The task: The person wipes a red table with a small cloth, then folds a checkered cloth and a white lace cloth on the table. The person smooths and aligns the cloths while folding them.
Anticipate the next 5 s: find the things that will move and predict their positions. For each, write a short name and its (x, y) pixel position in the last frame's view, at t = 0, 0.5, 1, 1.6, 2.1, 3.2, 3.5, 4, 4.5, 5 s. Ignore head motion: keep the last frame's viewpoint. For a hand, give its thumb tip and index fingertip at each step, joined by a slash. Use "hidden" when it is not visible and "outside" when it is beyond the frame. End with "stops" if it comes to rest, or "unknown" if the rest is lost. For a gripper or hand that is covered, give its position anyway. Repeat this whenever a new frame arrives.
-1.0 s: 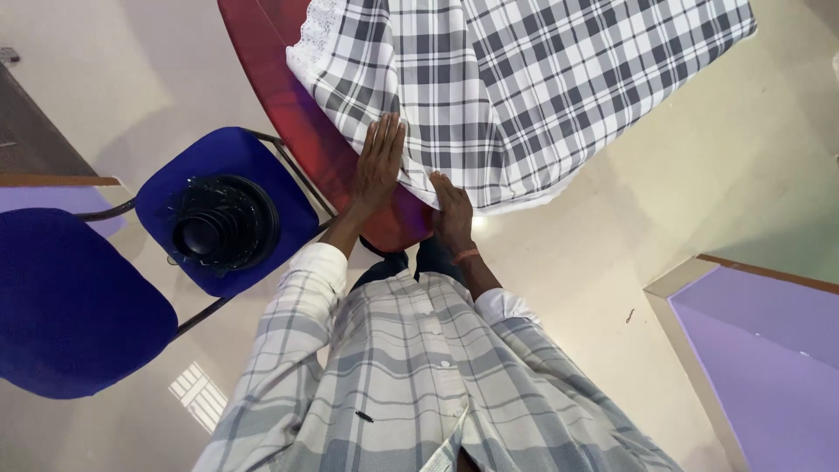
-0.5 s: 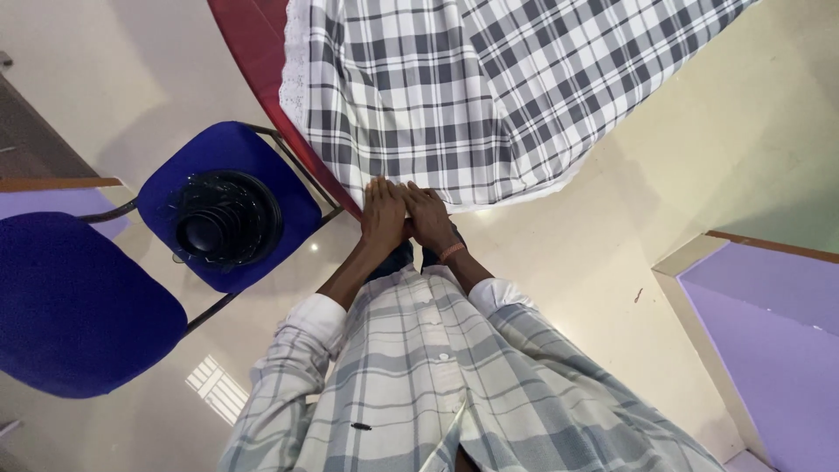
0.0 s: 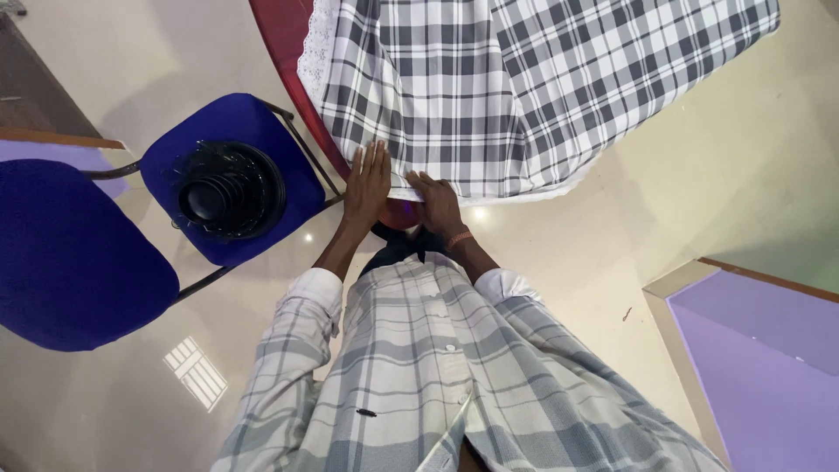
gray and white checkered tablecloth with lace trim: (505, 76) (522, 50) (519, 49) (485, 75) (470, 91) (448, 98) (448, 107) (449, 97) (448, 77) (434, 66)
left hand: (381, 175)/(383, 148) (382, 200)/(382, 160) (368, 188)/(374, 156) (350, 186)/(369, 150) (334, 169)/(365, 145) (341, 140)/(350, 121) (336, 99)/(343, 89) (314, 34)/(312, 21) (300, 29)/outside (264, 55)/(267, 36)
right hand: (420, 202)/(408, 174) (386, 205)/(385, 171) (383, 203)/(381, 170) (366, 195)/(373, 155) (366, 189)/(372, 153) (364, 189)/(371, 133) (328, 165)/(348, 101) (308, 89)/(317, 43) (304, 82)/(309, 66) (291, 106)/(290, 77)

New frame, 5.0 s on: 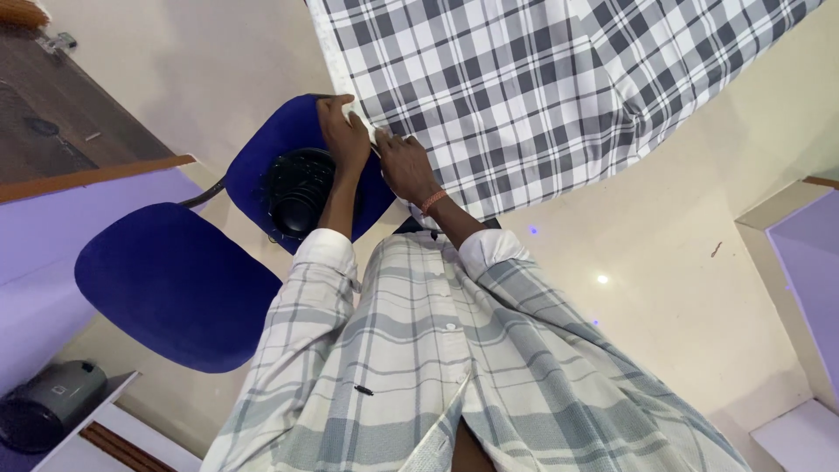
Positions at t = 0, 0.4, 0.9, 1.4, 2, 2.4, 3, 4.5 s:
gray and white checkered tablecloth with lace trim: (524, 81) (502, 106) (488, 120) (501, 125) (504, 125) (502, 125) (512, 120) (556, 126)
left hand: (351, 116)/(351, 98) (349, 165)/(345, 161) (373, 192)/(364, 187) (391, 156)/(374, 142) (399, 153)/(399, 150) (390, 149)/(393, 153) (406, 125)/(374, 101) (530, 190)/(513, 156)
right hand: (385, 159)/(380, 132) (395, 200)/(379, 179) (416, 204)/(402, 178) (422, 196)/(417, 164) (423, 213)/(414, 171) (428, 214)/(419, 169) (427, 209)/(415, 160) (529, 167)/(541, 132)

